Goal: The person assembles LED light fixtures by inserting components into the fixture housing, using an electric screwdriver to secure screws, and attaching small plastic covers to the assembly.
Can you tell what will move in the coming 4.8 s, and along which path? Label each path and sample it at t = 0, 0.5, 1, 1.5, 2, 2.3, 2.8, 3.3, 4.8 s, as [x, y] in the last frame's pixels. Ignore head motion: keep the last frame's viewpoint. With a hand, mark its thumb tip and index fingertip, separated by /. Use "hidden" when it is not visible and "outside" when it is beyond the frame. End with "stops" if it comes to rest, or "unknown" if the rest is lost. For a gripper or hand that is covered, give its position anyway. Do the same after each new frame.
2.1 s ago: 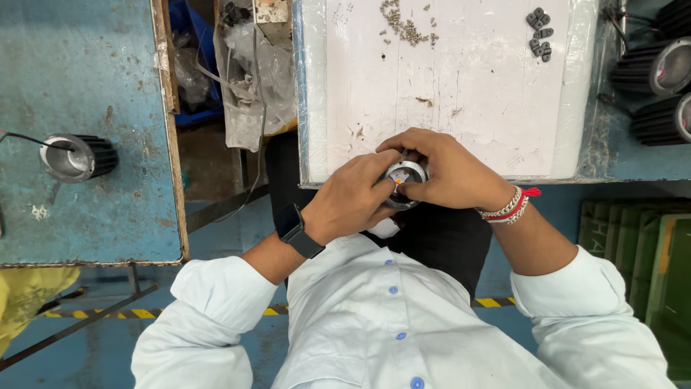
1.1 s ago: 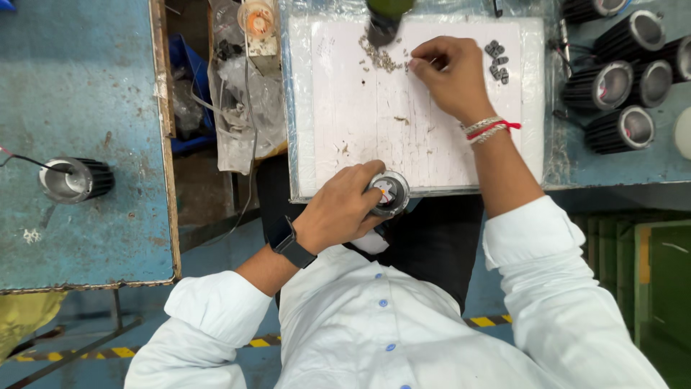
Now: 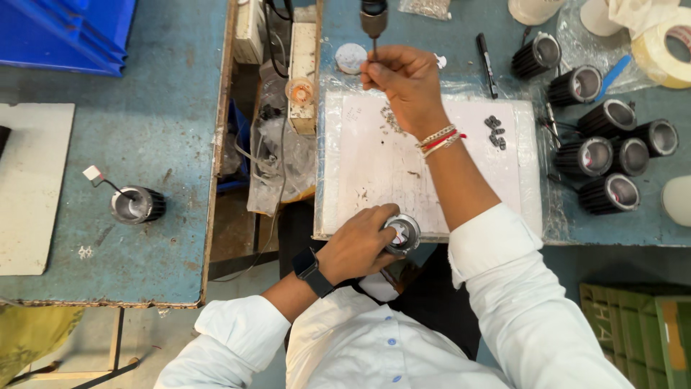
black finned LED housing: [401, 234] [399, 234] [401, 233] [400, 233] [399, 232] [400, 233] [399, 231] [398, 230] [387, 228]
green electric screwdriver: [374, 16] [464, 34] [475, 43] [457, 60] [452, 69] [465, 67] [425, 57] [437, 111] [461, 216]
left hand: [397, 259]/[391, 237] [397, 260]/[390, 238] [397, 259]/[391, 237] [398, 260]/[392, 238] [398, 258]/[392, 236] [396, 259]/[389, 237] [397, 257]/[391, 236] [396, 255]/[390, 233] [396, 254]/[397, 224]
right hand: [373, 70]/[370, 59] [422, 129]/[419, 119] [443, 146]/[440, 127] [423, 165]/[415, 153] [422, 177]/[422, 163] [432, 168]/[423, 156] [463, 83]/[394, 82] [491, 102]/[440, 62] [472, 242]/[402, 210]

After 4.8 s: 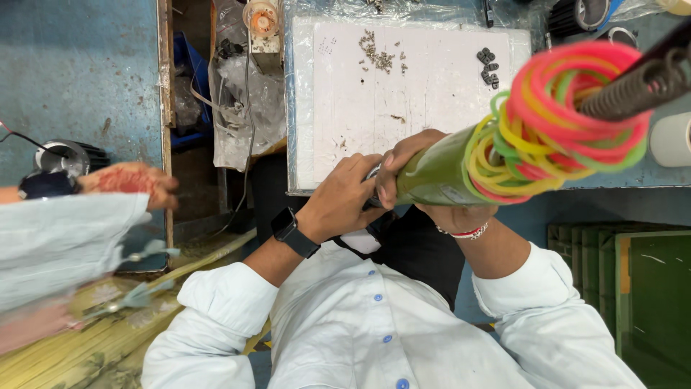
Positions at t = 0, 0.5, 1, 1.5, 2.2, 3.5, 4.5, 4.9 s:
black finned LED housing: [374, 184] [377, 183] [388, 180] [392, 177] [390, 182] [386, 188] [402, 204] [404, 204]
green electric screwdriver: [464, 168] [469, 150] [462, 79] hidden hidden [405, 13] stops
left hand: [384, 211]/[384, 179] [386, 207]/[380, 184] [391, 206]/[382, 180] [395, 206]/[388, 180] [395, 210]/[386, 184] [395, 209]/[375, 191] [405, 229]/[386, 206] [408, 229]/[390, 205]
right hand: [483, 198]/[396, 163] [500, 179]/[406, 142] [533, 77]/[477, 31] [436, 153]/[434, 142] [388, 210]/[390, 190] [399, 216]/[407, 171] [396, 201]/[396, 191] [394, 197]/[404, 187]

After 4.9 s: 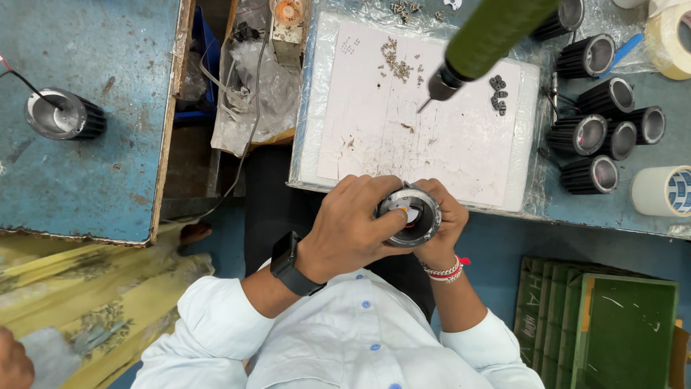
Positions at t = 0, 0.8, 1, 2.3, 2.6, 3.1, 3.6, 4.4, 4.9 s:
black finned LED housing: [409, 216] [420, 225] [420, 227] [406, 215] [412, 215] [407, 211] [416, 210] [442, 245] [442, 246]
left hand: [411, 242]/[400, 216] [412, 243]/[400, 220] [416, 254]/[397, 227] [417, 245]/[394, 215] [418, 244]/[394, 218] [412, 243]/[391, 216] [417, 247]/[399, 219] [431, 280]/[395, 263] [437, 267]/[400, 260]
right hand: [398, 208]/[409, 199] [408, 212]/[423, 217] [408, 215]/[422, 217] [385, 230]/[402, 198] [384, 231]/[409, 187] [381, 223]/[395, 194] [412, 220]/[421, 188] [459, 241]/[439, 217] [452, 239]/[433, 216]

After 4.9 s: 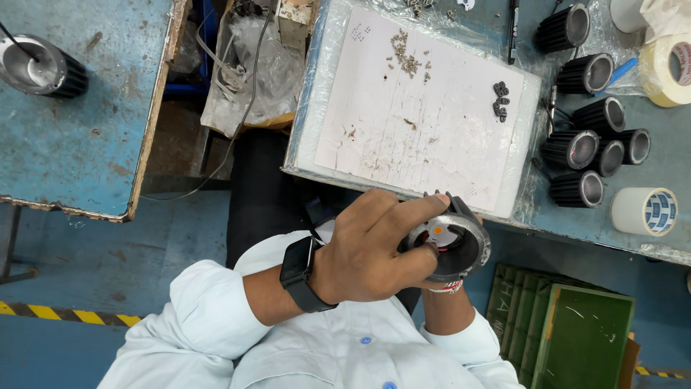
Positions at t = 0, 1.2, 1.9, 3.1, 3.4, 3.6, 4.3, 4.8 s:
black finned LED housing: [449, 242] [402, 175] [392, 162] [392, 156] stops
small black plastic cover: hidden hidden hidden [505, 88] [502, 91] [517, 89] [409, 146] [436, 150]
left hand: [449, 262]/[413, 252] [395, 203]/[417, 157] [386, 183]/[398, 152] [387, 177]/[397, 154] [388, 174]/[397, 152] [389, 174]/[397, 152] [401, 172]/[398, 150] [402, 173]/[399, 148]
right hand: [456, 236]/[437, 212] [421, 189]/[406, 195] [396, 189]/[377, 203] [502, 92]/[509, 91] [500, 99]/[512, 90] [516, 97]/[525, 89] [411, 155]/[415, 145] [449, 148]/[454, 142]

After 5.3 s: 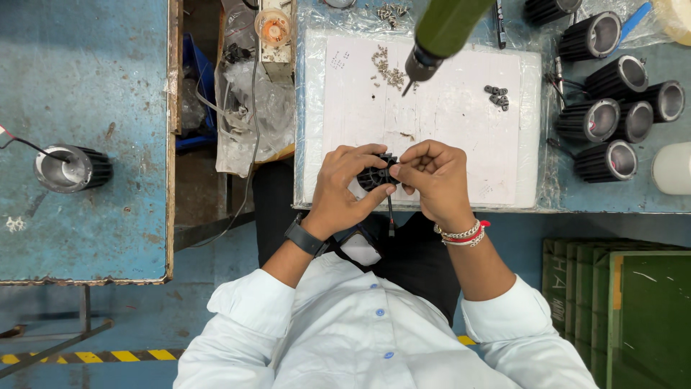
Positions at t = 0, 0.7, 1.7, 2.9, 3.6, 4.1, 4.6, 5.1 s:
black finned LED housing: [378, 173] [376, 174] [381, 176] [378, 181] [391, 179] [320, 155] [342, 165] [381, 150]
left hand: [391, 190]/[383, 167] [385, 182]/[384, 171] [381, 178]/[381, 169] [376, 181]/[377, 173] [386, 178]/[387, 170] [335, 158]/[334, 153] [355, 165]/[353, 159] [389, 153]/[390, 144]
right hand: [395, 167]/[401, 161] [392, 169]/[400, 164] [408, 82]/[411, 60] [413, 72]/[416, 74] [370, 99]/[362, 65] [337, 69]/[325, 59] unknown

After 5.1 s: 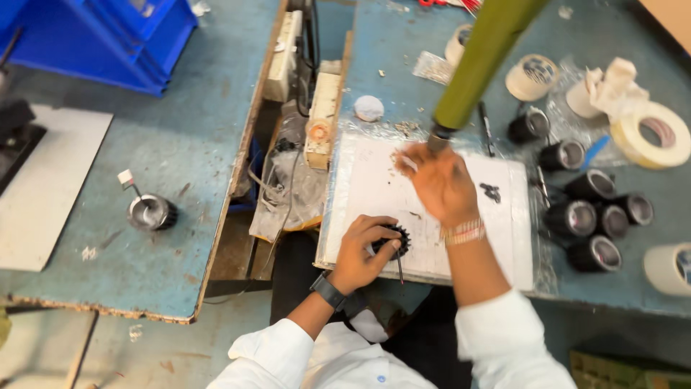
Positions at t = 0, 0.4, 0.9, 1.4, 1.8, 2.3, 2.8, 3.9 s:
green electric screwdriver: [480, 59] [440, 105] [499, 176] [482, 175] [475, 177] [469, 180] [470, 188] [485, 165]
right hand: [456, 157]/[427, 143] [461, 81]/[429, 69] [542, 202]/[459, 163] [522, 198]/[449, 162] [512, 201]/[440, 166] [505, 204]/[435, 172] [504, 210]/[433, 180] [521, 186]/[450, 162]

